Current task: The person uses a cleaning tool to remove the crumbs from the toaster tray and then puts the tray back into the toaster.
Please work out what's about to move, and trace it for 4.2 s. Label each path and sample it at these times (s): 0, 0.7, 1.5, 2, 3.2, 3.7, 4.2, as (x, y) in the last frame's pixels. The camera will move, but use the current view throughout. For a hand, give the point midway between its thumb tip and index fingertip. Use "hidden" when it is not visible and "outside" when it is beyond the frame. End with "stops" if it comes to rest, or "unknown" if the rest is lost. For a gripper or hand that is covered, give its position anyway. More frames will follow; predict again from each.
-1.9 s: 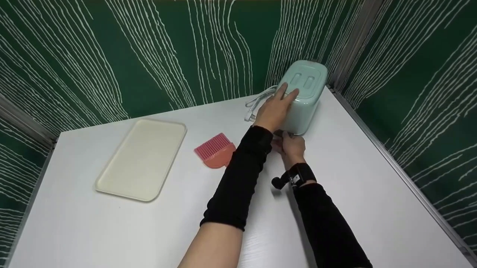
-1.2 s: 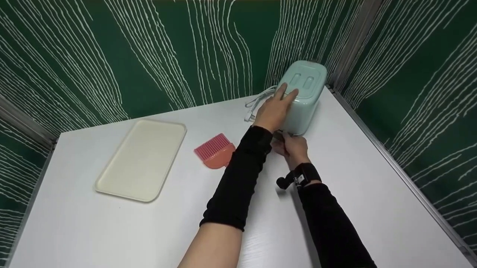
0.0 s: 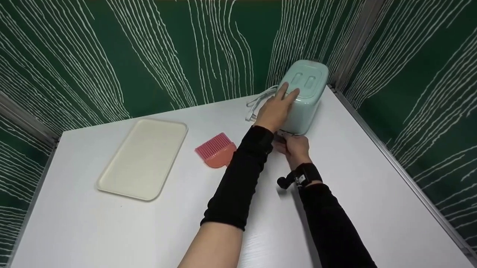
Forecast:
gray metal crumb tray: (279, 138) (281, 138) (282, 138) (282, 139) (282, 144) (281, 145) (280, 148)
right hand: (290, 134) (290, 136) (289, 141) (288, 144) (288, 152) (287, 154) (287, 159)

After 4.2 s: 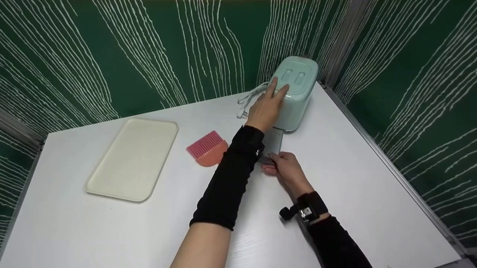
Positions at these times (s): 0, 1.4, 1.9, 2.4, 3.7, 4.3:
gray metal crumb tray: (272, 144) (260, 147) (241, 140) (224, 138) (189, 138) (169, 138)
left hand: (295, 91) (255, 141) (247, 150) (234, 147) (197, 149) (179, 146)
right hand: (279, 155) (269, 159) (253, 154) (237, 155) (238, 157) (235, 162)

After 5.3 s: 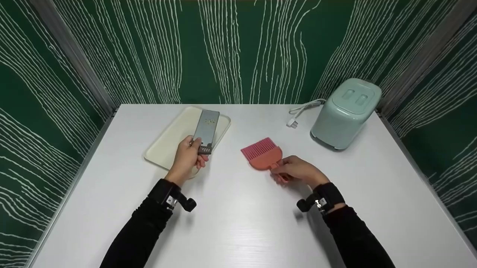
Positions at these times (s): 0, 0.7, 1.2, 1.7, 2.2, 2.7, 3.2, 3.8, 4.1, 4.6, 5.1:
gray metal crumb tray: (206, 130) (194, 136) (188, 139) (178, 143) (173, 153) (171, 153) (169, 151) (171, 146) (172, 142) (175, 137) (177, 136)
pink hand brush: (265, 156) (261, 144) (236, 135) (202, 134) (187, 135) (185, 134) (185, 132) (190, 129) (193, 128) (196, 127) (200, 128)
left hand: (212, 140) (197, 145) (189, 148) (183, 150) (181, 148) (178, 146) stops
right hand: (283, 171) (281, 157) (259, 148) (230, 144) (216, 145) (212, 142) (211, 141) (213, 139) (215, 138) (219, 138) (222, 138)

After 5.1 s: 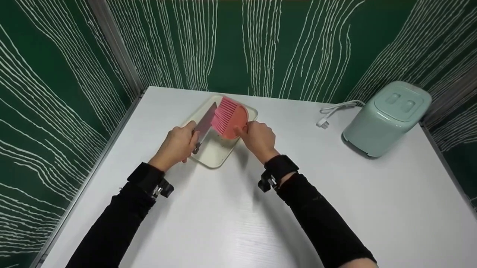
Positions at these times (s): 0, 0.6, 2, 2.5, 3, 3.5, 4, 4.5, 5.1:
gray metal crumb tray: (205, 125) (207, 124) (207, 122) (207, 121) (206, 116) (210, 115) (213, 117) (214, 118) (216, 118)
pink hand brush: (231, 119) (236, 119) (241, 125) (237, 124) (225, 141) (218, 147) (221, 143) (227, 138) (230, 135)
right hand: (249, 132) (254, 131) (261, 135) (259, 131) (251, 146) (244, 152) (246, 149) (251, 146) (253, 144)

